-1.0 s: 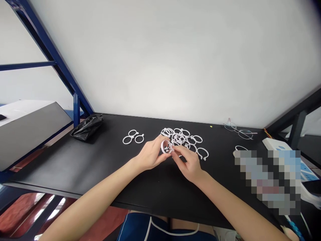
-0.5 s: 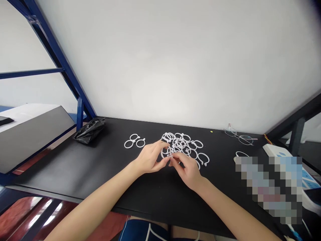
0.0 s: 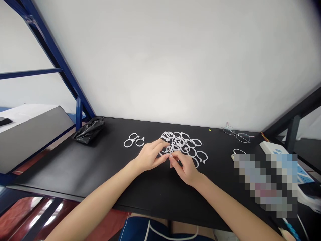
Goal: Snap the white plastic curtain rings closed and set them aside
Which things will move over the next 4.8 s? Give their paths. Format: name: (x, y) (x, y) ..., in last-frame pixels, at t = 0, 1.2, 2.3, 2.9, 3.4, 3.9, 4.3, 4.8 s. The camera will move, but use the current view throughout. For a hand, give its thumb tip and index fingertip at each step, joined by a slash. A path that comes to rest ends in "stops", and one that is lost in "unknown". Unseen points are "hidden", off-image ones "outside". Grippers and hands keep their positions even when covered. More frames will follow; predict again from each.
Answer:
white plastic curtain ring: (166, 151) (165, 160) (166, 163) (166, 163) (137, 130) (136, 136) (135, 141) (135, 141)
left hand: (168, 155)/(170, 146) (173, 166)/(168, 159) (174, 166)/(170, 163) (173, 165)/(170, 163) (141, 129)/(139, 128) (144, 130)/(141, 130) (163, 154)/(169, 150) (163, 152)/(168, 152)
right hand: (171, 158)/(170, 161) (176, 160)/(172, 163) (178, 163)/(174, 169) (177, 162)/(174, 170) (191, 145)/(188, 156) (189, 146)/(185, 154) (193, 145)/(188, 152) (187, 149)/(182, 155)

